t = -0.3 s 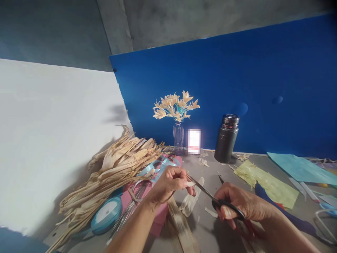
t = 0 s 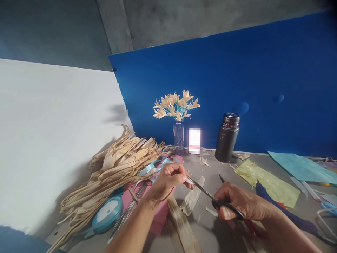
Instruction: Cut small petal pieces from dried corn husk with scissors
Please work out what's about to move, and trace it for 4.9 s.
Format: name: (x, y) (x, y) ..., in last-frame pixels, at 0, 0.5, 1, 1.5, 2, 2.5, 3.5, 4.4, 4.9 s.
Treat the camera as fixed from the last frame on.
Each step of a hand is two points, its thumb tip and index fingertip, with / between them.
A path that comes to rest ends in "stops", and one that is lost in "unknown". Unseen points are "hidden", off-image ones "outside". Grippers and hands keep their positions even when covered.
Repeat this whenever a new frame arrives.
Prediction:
black-handled scissors: (213, 199) (214, 198) (223, 170) (221, 172) (205, 186) (205, 192) (213, 181) (207, 188) (205, 192)
small corn husk piece: (189, 181) (189, 180) (203, 182) (202, 177) (194, 175) (190, 175) (204, 183) (192, 174) (191, 175)
left hand: (187, 179)/(184, 182) (188, 178)/(184, 182) (202, 181)/(199, 187) (207, 182)/(201, 182) (197, 174)/(193, 177) (194, 178)/(191, 182) (200, 195)/(199, 195) (193, 173)/(189, 177) (194, 175)/(189, 178)
right hand: (219, 214)/(229, 223) (217, 212)/(228, 221) (211, 179)/(207, 175) (208, 177)/(209, 175) (198, 192)/(208, 201) (200, 202)/(215, 212) (207, 190)/(205, 187) (205, 191)/(205, 205) (204, 200)/(215, 216)

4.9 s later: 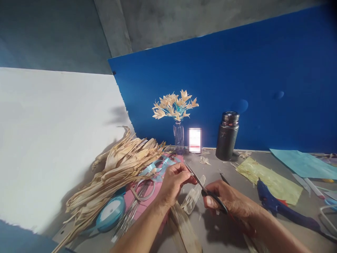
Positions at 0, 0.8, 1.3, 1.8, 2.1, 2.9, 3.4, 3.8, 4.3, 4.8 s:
black-handled scissors: (204, 190) (209, 192) (210, 192) (211, 176) (206, 179) (202, 179) (219, 170) (214, 174) (207, 176) (245, 157)
small corn husk piece: (191, 174) (192, 178) (193, 179) (201, 183) (202, 184) (199, 183) (204, 178) (203, 183) (202, 184) (204, 158)
left hand: (193, 174)/(189, 177) (193, 182)/(193, 183) (193, 181)/(192, 183) (200, 181)/(201, 188) (201, 183)/(199, 192) (198, 180)/(198, 187) (196, 175)/(197, 183) (198, 178)/(200, 187) (199, 182)/(199, 190) (203, 157)/(203, 163)
right hand: (204, 198)/(215, 214) (208, 202)/(219, 215) (207, 201)/(218, 210) (203, 184)/(204, 183) (205, 189)/(206, 187) (205, 186)/(204, 184) (210, 175)/(208, 171) (207, 179)/(207, 178) (208, 181)/(210, 181) (233, 154)/(233, 158)

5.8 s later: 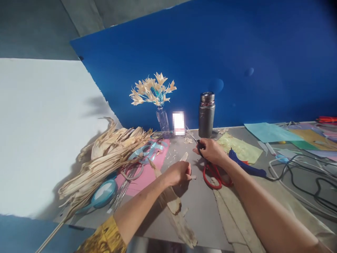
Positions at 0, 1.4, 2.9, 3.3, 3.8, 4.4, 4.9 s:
black-handled scissors: (198, 143) (185, 154) (197, 144) (186, 154) (189, 150) (192, 145) (189, 149)
small corn husk piece: (192, 177) (182, 155) (180, 154) (183, 157) (184, 155) (182, 153) (180, 154)
left hand: (189, 179)/(189, 179) (181, 160)/(179, 165) (181, 158)/(180, 164) (182, 162)/(179, 166) (182, 156)/(181, 162) (180, 151)/(180, 153) (179, 153)/(178, 155)
right hand: (196, 149)/(201, 150) (187, 159)/(186, 157) (191, 152)/(191, 149) (187, 160)/(188, 158) (188, 155)/(189, 154) (183, 151)/(186, 150) (180, 155)/(184, 153)

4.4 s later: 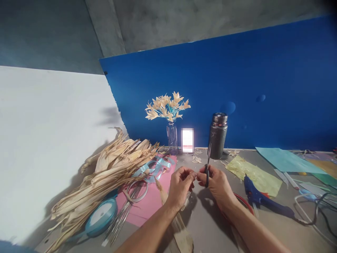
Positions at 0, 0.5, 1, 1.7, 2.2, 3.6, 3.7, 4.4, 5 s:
black-handled scissors: (207, 167) (203, 172) (209, 168) (205, 171) (207, 167) (199, 173) (193, 177) (190, 181) (190, 182)
small corn husk piece: (195, 175) (194, 176) (194, 174) (199, 177) (195, 174) (191, 174) (185, 165) stops
left hand: (195, 174)/(193, 176) (193, 176)/(192, 178) (197, 177)/(195, 183) (198, 180)/(200, 181) (197, 176)/(194, 180) (190, 170)/(186, 173) (188, 169)/(185, 172) (187, 168)/(184, 173) (185, 169)/(181, 172)
right hand: (197, 174)/(200, 172) (194, 178)/(197, 176) (200, 172)/(201, 172) (199, 179)/(198, 178) (199, 176)/(199, 172) (195, 174)/(194, 188) (192, 179)/(192, 196) (186, 187)/(193, 203) (187, 188)/(195, 206)

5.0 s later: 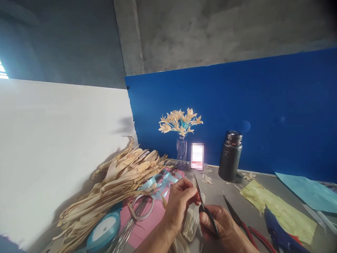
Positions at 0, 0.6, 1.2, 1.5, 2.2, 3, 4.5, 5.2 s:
black-handled scissors: (203, 206) (223, 195) (216, 212) (215, 216) (215, 219) (220, 211) (207, 208) (219, 215)
small corn husk piece: (195, 183) (209, 203) (198, 194) (197, 195) (196, 197) (199, 195) (196, 188) (198, 193)
left hand: (198, 190)/(193, 193) (209, 214)/(206, 210) (195, 192)/(193, 193) (194, 193)/(193, 194) (194, 195)/(193, 195) (199, 190)/(193, 194) (200, 193)/(197, 195) (198, 195)/(195, 196)
right hand: (201, 214)/(208, 238) (213, 206)/(213, 204) (219, 221)/(216, 233) (218, 227)/(221, 243) (218, 232)/(230, 251) (217, 223)/(228, 231) (203, 216)/(213, 236) (223, 227)/(229, 241)

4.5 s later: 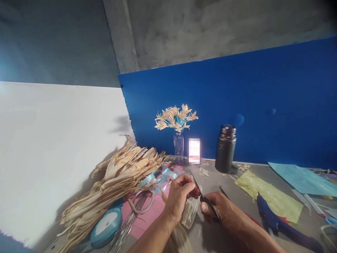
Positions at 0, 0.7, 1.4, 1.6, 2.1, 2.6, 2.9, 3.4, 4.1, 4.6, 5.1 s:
black-handled scissors: (203, 197) (213, 203) (215, 208) (216, 205) (216, 207) (216, 187) (220, 184) (215, 187) (204, 199) stops
small corn husk piece: (192, 181) (194, 185) (195, 189) (195, 187) (195, 188) (201, 189) (205, 191) (202, 187) (191, 178) stops
left hand: (196, 185)/(193, 187) (194, 186)/(191, 187) (195, 192)/(194, 191) (195, 189)/(194, 190) (196, 189)/(193, 190) (200, 188)/(198, 192) (198, 183)/(201, 190) (205, 189)/(199, 193) (196, 182)/(193, 188) stops
right hand: (199, 204)/(209, 222) (216, 213)/(223, 226) (214, 220)/(228, 233) (214, 217)/(229, 229) (214, 218)/(229, 231) (208, 197)/(210, 197) (208, 193)/(209, 189) (203, 191)/(205, 189) (205, 207)/(206, 221) (202, 206)/(212, 226) (201, 206)/(212, 225)

